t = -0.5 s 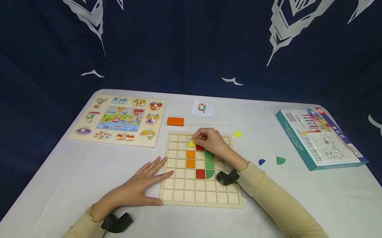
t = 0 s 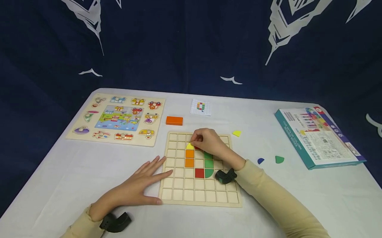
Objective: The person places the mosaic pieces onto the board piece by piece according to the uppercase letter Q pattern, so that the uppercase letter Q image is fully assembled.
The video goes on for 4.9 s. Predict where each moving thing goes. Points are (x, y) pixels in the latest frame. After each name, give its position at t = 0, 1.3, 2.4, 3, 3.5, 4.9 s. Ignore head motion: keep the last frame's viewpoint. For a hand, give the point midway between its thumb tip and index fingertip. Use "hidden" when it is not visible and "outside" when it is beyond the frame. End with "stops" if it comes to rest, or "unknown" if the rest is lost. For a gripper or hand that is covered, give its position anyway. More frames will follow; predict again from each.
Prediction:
yellow quarter-circle mosaic piece: (236, 134) (237, 133) (227, 134) (209, 142) (207, 146) (207, 146)
right hand: (195, 144) (242, 133) (232, 132) (214, 140) (212, 144) (281, 160)

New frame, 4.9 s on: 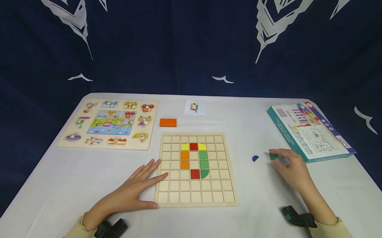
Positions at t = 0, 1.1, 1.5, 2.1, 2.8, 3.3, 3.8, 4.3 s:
green quarter-circle mosaic piece: (273, 156) (266, 153) (266, 154) (221, 150) (185, 167) (185, 173) stops
right hand: (275, 157) (271, 153) (273, 152) (225, 147) (188, 165) (189, 169) (188, 171) (193, 166)

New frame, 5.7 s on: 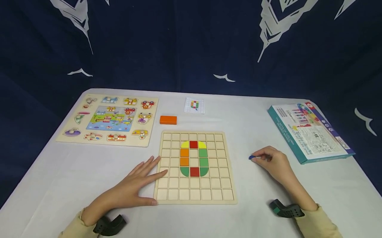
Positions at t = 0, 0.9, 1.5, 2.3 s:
blue semicircle mosaic piece: (252, 157) (230, 157) (213, 170) (206, 179)
right hand: (258, 158) (236, 156) (219, 171) (211, 179)

